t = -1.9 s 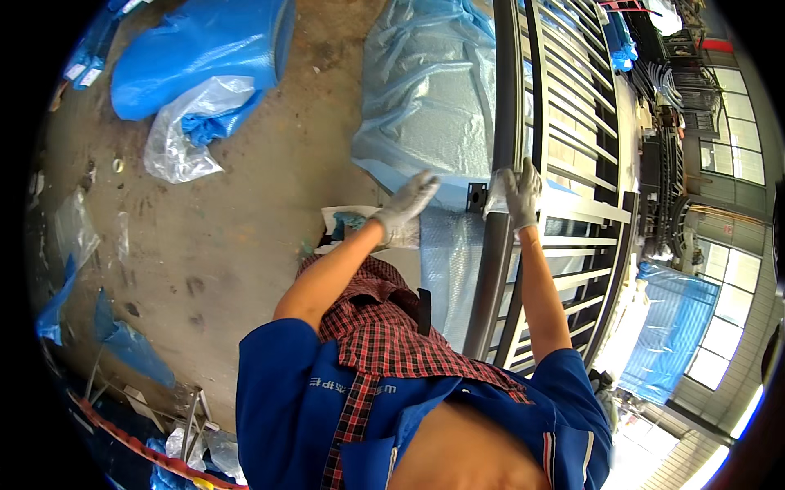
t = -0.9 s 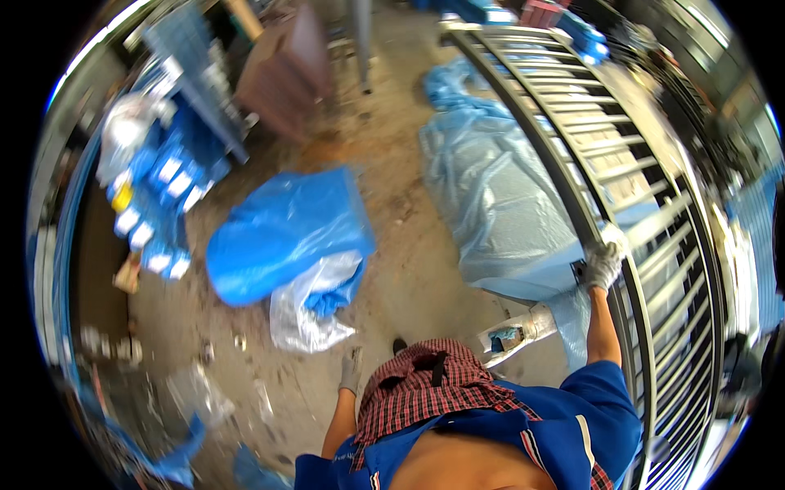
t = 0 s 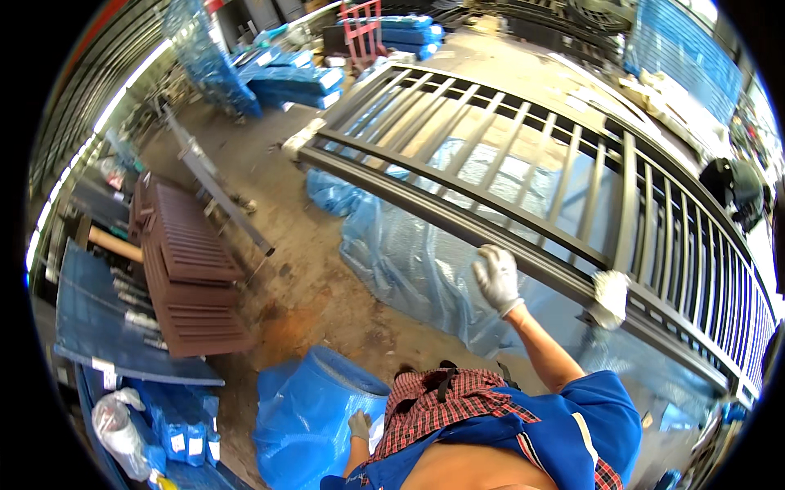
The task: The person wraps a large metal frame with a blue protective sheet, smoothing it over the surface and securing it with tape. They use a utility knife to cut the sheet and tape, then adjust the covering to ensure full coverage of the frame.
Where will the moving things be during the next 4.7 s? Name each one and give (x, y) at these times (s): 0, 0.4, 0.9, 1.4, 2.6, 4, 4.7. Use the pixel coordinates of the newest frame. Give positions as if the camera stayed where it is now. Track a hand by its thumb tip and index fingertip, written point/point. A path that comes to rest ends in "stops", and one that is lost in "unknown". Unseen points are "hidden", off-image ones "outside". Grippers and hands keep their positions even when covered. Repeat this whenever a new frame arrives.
left hand: (361, 409)/(362, 416) (347, 376)/(350, 379) (291, 254)/(296, 255) (262, 257)/(264, 258) (284, 167)/(285, 170) (304, 122)/(304, 127) (353, 97)/(354, 100)
right hand: (474, 266)/(482, 252) (369, 232)/(373, 225) (322, 186)/(327, 191) (258, 188)/(260, 190) (294, 144)/(297, 152) (335, 90)/(340, 97) (376, 57)/(383, 60)

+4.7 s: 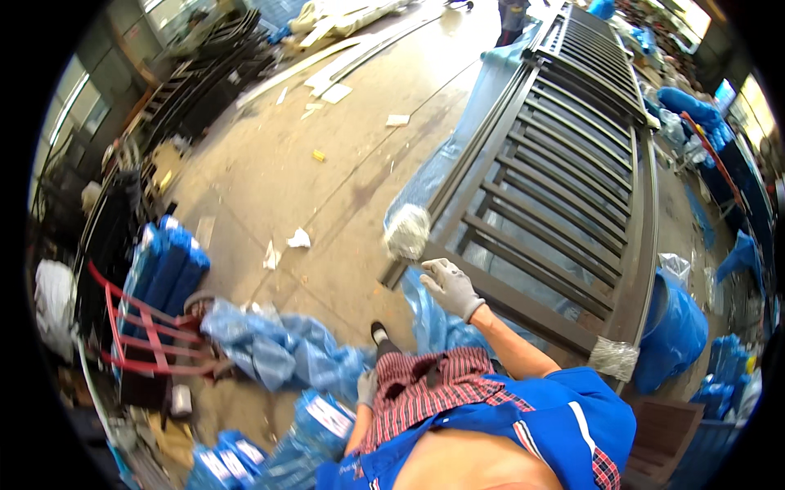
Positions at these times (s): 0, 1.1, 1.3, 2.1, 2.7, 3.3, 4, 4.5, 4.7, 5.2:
left hand: (376, 370)/(374, 368) (330, 248)/(331, 249) (308, 234)/(309, 237) (281, 205)/(281, 208) (296, 222)/(295, 226) (335, 202)/(336, 203) (426, 245)/(440, 227) (426, 242)/(433, 229) stops
right hand: (424, 279)/(427, 267) (397, 228)/(415, 209) (397, 229)/(413, 211) (412, 242)/(434, 239) (405, 233)/(429, 231) (389, 285)/(405, 295) (403, 365)/(398, 367) (428, 366)/(424, 368) (426, 357)/(426, 360) (469, 373)/(467, 374)

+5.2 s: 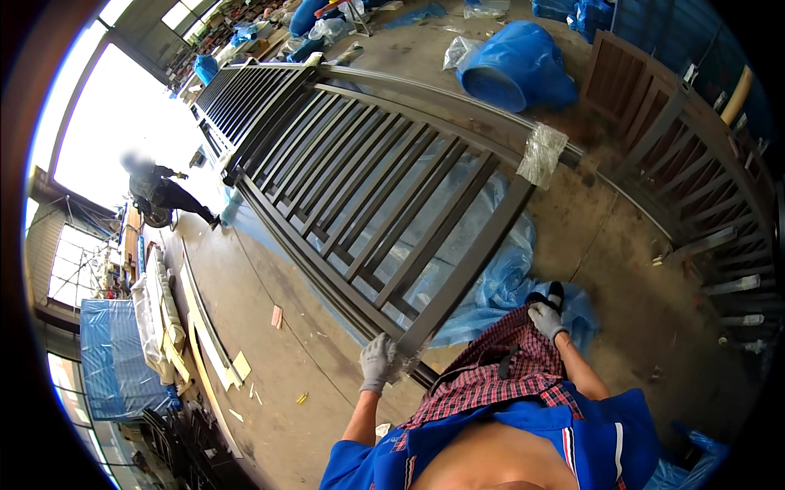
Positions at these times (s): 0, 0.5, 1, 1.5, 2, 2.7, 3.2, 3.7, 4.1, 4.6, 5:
dark gray metal railing panel: (245, 100) (245, 100) (245, 100) (245, 100) (245, 100) (245, 100) (245, 100) (245, 100) (264, 106) (259, 87) (262, 83)
left hand: (395, 346)/(385, 337) (536, 203)/(519, 188) (560, 160)/(542, 145) (563, 147)/(549, 139) (552, 148)/(550, 156) (419, 82)/(416, 87) (328, 63)/(329, 67) (296, 74)/(293, 82) (308, 75)/(303, 85) (292, 63)/(291, 68) (297, 67)/(296, 73)
right hand: (530, 310)/(531, 310) (609, 242)/(607, 238) (598, 152)/(592, 149) (543, 115)/(537, 118) (518, 87)/(510, 93) (419, 40)/(415, 44) (338, 41)/(334, 41) (312, 58)/(310, 59) (324, 48)/(324, 48) (314, 60)/(312, 61) (313, 59)/(309, 60)

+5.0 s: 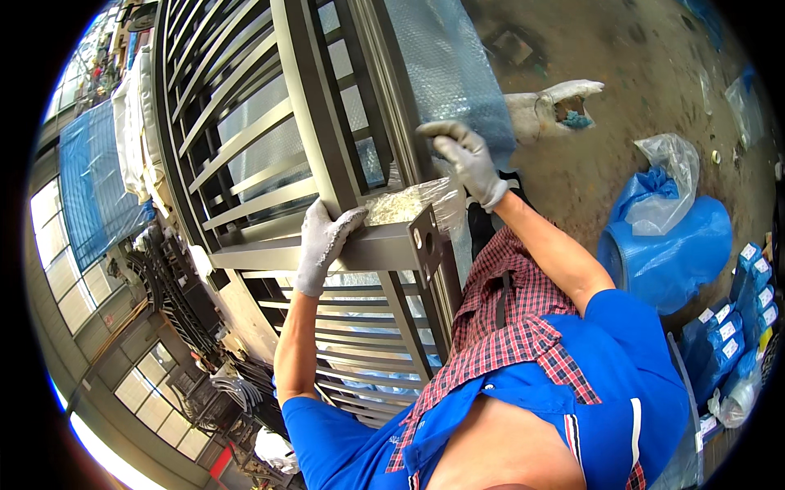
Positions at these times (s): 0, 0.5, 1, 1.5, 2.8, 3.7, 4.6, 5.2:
folded bubble wrap pad: (415, 205) (409, 199) (415, 192) (391, 200) (391, 200) (391, 200) hidden hidden
dark gray metal railing panel: (245, 122) (241, 120) (255, 120) (220, 49) stops
left hand: (361, 209)/(352, 208) (372, 205)/(360, 209) (384, 195)/(367, 194) (416, 206)/(380, 188) (545, 342)/(544, 339) (558, 394)/(558, 389) (521, 414)/(520, 412) (443, 430)/(444, 427)
right hand: (437, 141)/(427, 131) (442, 201)/(440, 204) (450, 203)/(445, 201) (441, 214)/(441, 203) (624, 216)/(624, 216) (512, 409)/(514, 406) (468, 438)/(470, 433) (472, 431)/(475, 427)

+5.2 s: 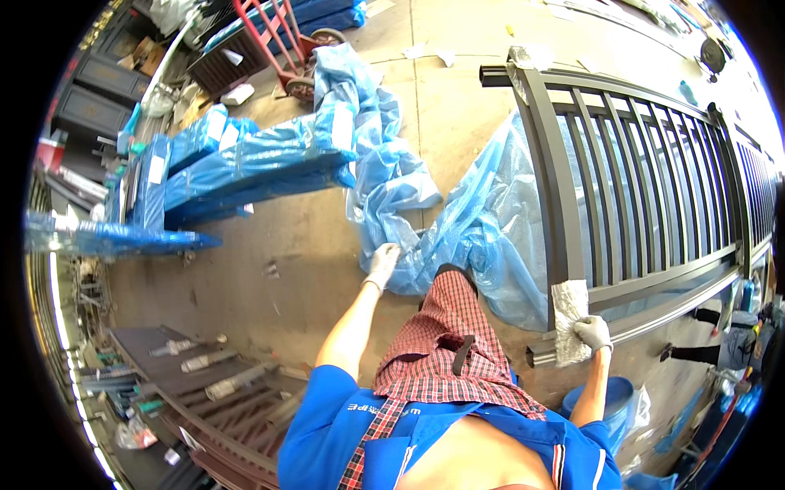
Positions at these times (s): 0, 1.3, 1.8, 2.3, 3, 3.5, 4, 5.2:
yellow utility knife: (509, 29) (509, 29) (509, 29) (509, 29) (491, 15) outside outside (482, 200)
left hand: (400, 248)/(400, 249) (368, 53)/(368, 56) outside/(481, 2) (498, 1)/(500, 4) (494, 3)/(498, 5) outside outside (535, 213)/(528, 226)
right hand: (578, 329)/(576, 329) (476, 29)/(479, 36) (482, 13)/(484, 18) (505, 35)/(511, 37) (491, 23)/(490, 24) outside outside (477, 207)/(483, 207)

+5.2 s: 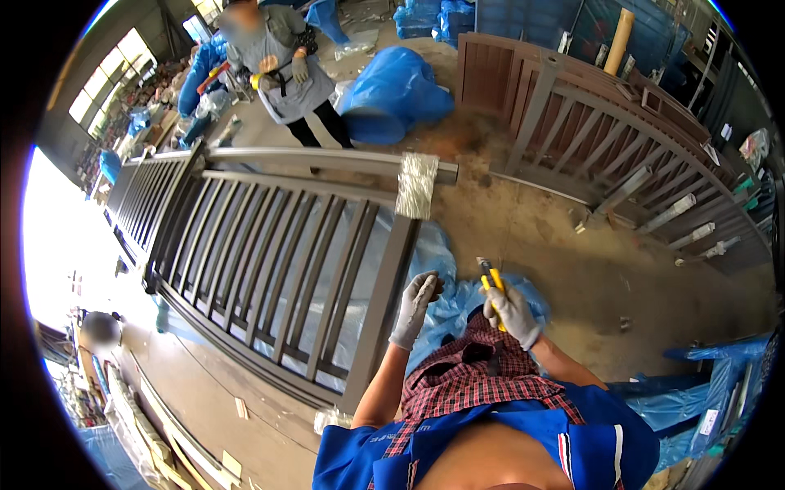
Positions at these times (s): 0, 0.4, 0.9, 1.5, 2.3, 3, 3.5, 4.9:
yellow utility knife: (493, 289) (479, 186) (460, 133) (406, 54) (409, 170) (425, 153) (419, 134) (446, 131)
folded bubble wrap pad: (417, 185) (417, 185) (410, 192) (407, 196) (409, 188) (408, 183) (422, 155) (418, 157)
left hand: (431, 279)/(437, 274) (419, 175)/(392, 171) (410, 186)/(385, 186) (404, 189)/(401, 188) (406, 188)/(404, 192) (395, 179)/(397, 186) (418, 150)/(416, 149) (392, 143)/(393, 155)
right hand: (491, 290)/(481, 293) (478, 196)/(473, 196) (461, 138)/(460, 142) (399, 52)/(400, 59) (412, 176)/(416, 173) (422, 160)/(426, 163) (411, 141)/(406, 143) (448, 134)/(452, 136)

